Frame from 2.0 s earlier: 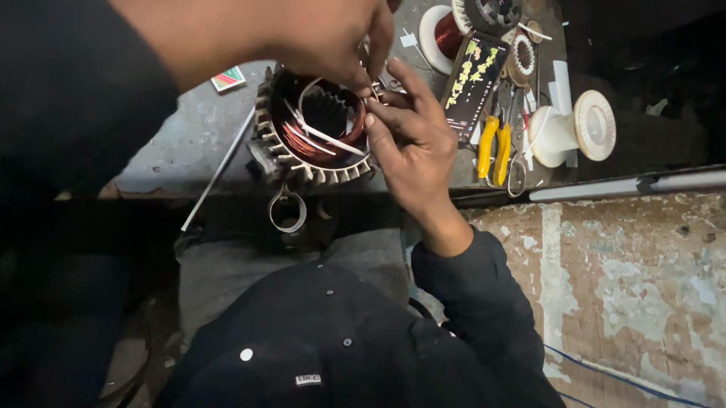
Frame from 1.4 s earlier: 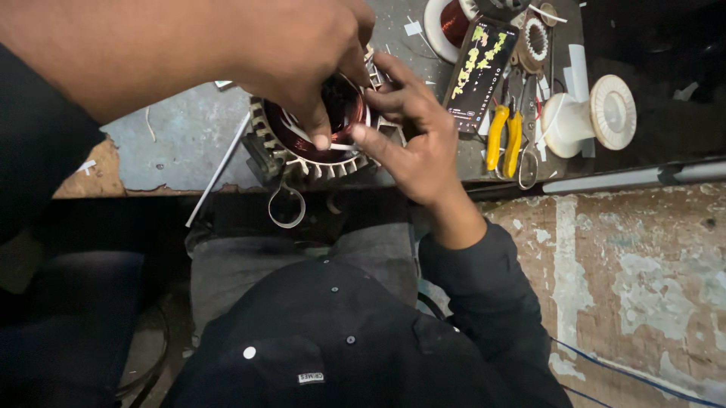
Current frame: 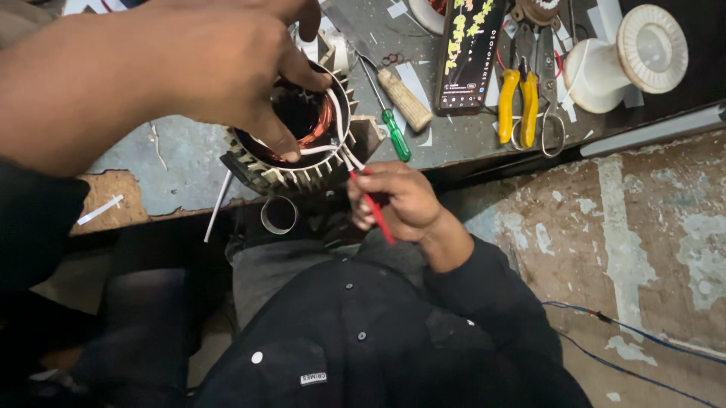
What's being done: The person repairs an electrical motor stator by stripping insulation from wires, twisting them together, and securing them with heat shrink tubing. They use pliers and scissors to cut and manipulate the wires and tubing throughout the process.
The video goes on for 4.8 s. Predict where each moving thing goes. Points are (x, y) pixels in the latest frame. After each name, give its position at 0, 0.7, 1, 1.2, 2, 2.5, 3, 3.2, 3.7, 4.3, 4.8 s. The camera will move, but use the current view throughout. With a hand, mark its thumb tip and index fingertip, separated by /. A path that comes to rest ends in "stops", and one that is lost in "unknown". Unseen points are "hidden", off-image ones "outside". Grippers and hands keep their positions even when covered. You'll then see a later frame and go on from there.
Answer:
red lead wires with white sleeves: (370, 201) (362, 194) (364, 195) (364, 196) (371, 179) (370, 182) (371, 182) (362, 183) (334, 170) stops
left hand: (282, 158)/(311, 76) (277, 161)/(305, 70) (274, 159)/(289, 67) (289, 161)/(329, 71) (272, 164)/(307, 65) (273, 163)/(308, 67) (270, 150)/(302, 63) (263, 174)/(300, 44) (86, 203)/(63, 188) (153, 204)/(141, 192) (157, 236)/(148, 218)
right hand: (362, 178)/(352, 188) (363, 157)/(353, 174) (363, 162)/(355, 162) (362, 162)/(353, 159) (354, 179)/(360, 159) (394, 204)/(382, 200) (386, 219)/(391, 212) (386, 210)/(394, 197) (470, 138)/(485, 138) (509, 128)/(530, 125) (549, 122)/(550, 112)

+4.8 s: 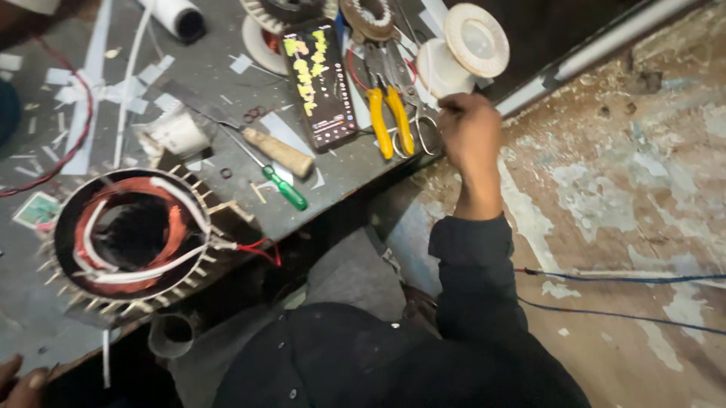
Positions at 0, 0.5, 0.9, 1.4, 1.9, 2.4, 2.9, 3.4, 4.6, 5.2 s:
metal scissors: (411, 93) (411, 93) (411, 93) (411, 93) (411, 93) (411, 93) (411, 93) (411, 93) (262, 318) (277, 305)
black wire with white sleeve: (430, 75) (430, 75) (442, 82) (466, 78) (506, 71) (370, 297) (261, 402) outside outside outside
left hand: (89, 363)/(70, 348) (105, 361)/(88, 344) (119, 359)/(103, 340) (133, 370)/(117, 348) (156, 370)/(143, 348) (308, 389)/(282, 314) (282, 247)/(310, 223) (296, 329)/(296, 322) (214, 375)/(195, 361) (221, 370)/(211, 357)
right hand: (445, 114)/(443, 105) (445, 98)/(448, 99) (432, 90)/(437, 102) (458, 88)/(457, 87) (488, 77)/(491, 69) (386, 252)/(387, 248) (342, 288)/(341, 285) (422, 122)/(438, 113) (293, 350)/(283, 285) (299, 293)/(305, 288)

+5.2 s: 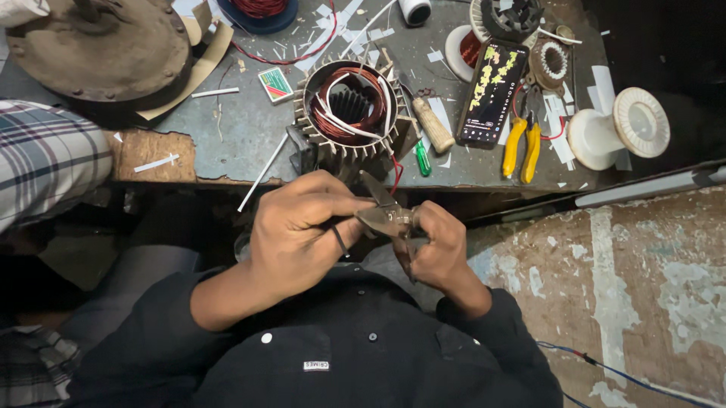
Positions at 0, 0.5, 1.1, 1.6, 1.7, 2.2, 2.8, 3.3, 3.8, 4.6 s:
metal scissors: (394, 219) (398, 227) (399, 230) (397, 234) (397, 235) (396, 238) (395, 238) (395, 244) (392, 239) (392, 250)
black wire with white sleeve: (343, 232) (338, 232) (340, 237) (342, 241) (341, 244) (335, 240) (333, 238) (333, 241) (327, 242) (327, 248)
left hand: (359, 222)/(367, 203) (369, 228)/(369, 216) (365, 239)/(365, 225) (365, 246)/(364, 236) (359, 248)/(363, 236) (363, 241)/(360, 235) (360, 241)/(363, 236) (366, 248)/(365, 245) (358, 242)/(361, 239) (367, 254)/(357, 261)
right hand: (398, 233)/(408, 228) (389, 236)/(407, 221) (397, 241)/(410, 225) (394, 246)/(405, 229) (396, 247)/(404, 231) (394, 251)/(403, 230) (398, 249)/(405, 232) (389, 265)/(401, 238) (394, 249)/(404, 235) (391, 246)/(403, 238)

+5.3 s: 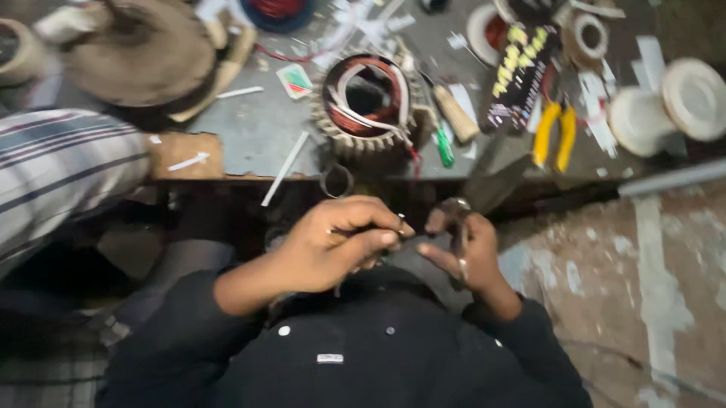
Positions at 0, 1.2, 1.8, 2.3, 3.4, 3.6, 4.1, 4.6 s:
metal scissors: (474, 198) (458, 195) (402, 233) (405, 230) (409, 235) stops
black wire with white sleeve: (357, 235) (334, 232) (342, 212) (364, 207) (370, 227) (370, 224) (375, 231) (362, 243)
left hand: (391, 238)/(402, 239) (346, 237)/(353, 196) (346, 224)/(366, 173) (374, 217)/(375, 204) (384, 230)/(383, 223) (388, 229)/(385, 224) (388, 231)/(389, 233) (377, 241)/(393, 232)
right hand: (416, 252)/(434, 229) (423, 242)/(442, 235) (401, 256)/(425, 240) (391, 269)/(409, 243) (406, 262)/(417, 237) (415, 253)/(423, 237) (416, 255)/(426, 231) (425, 243)/(428, 228)

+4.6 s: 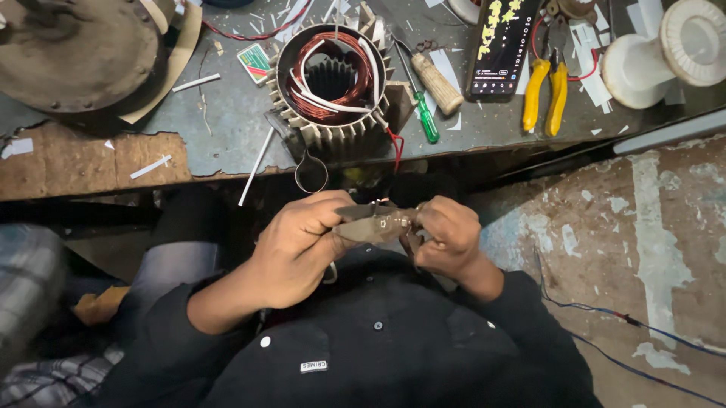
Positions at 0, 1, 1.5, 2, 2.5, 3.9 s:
metal scissors: (392, 223) (542, 110) (590, 73) (533, 78) stops
black wire with white sleeve: (335, 244) (315, 267) (278, 239) (236, 193) (215, 185) (324, 118)
left hand: (351, 239)/(368, 228) (336, 387)/(340, 378) (313, 302)/(315, 294) (271, 205)/(269, 195) (255, 191)/(253, 169) (330, 120)/(328, 111)
right hand: (410, 226)/(411, 211) (580, 109)/(595, 112) (593, 87)/(602, 83) (484, 90)/(476, 89) (345, 92)/(324, 83) (346, 105)/(348, 105)

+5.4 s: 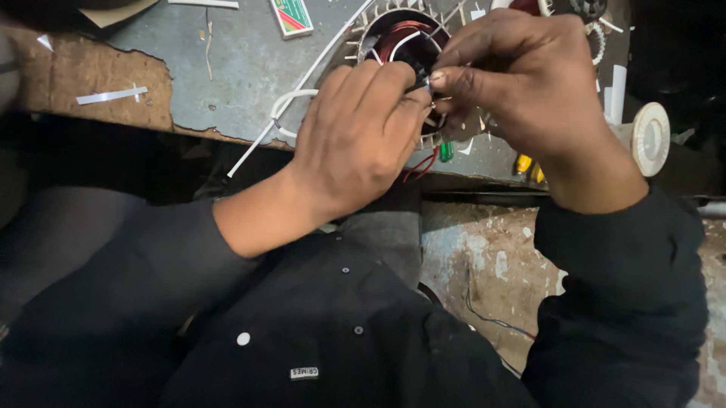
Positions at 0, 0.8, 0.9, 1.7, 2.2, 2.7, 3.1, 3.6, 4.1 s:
black wire with white sleeve: (340, 100) (357, 93) (358, 91) (367, 98) (383, 94) (382, 90) (382, 95) (388, 94) (379, 85)
left hand: (413, 108)/(416, 91) (422, 108)/(422, 93) (419, 106)/(420, 91) (428, 115)/(425, 101) (424, 111)/(426, 96) (426, 105)/(426, 89) (425, 112)/(425, 98) (426, 114)/(432, 100) (424, 108)/(428, 91)
right hand: (438, 76)/(443, 72) (432, 96)/(446, 84) (430, 120)/(444, 103) (449, 109)/(459, 97) (442, 101)/(457, 90) (442, 116)/(453, 99) (445, 104)/(460, 89) (444, 106)/(461, 91) (435, 139)/(445, 126)

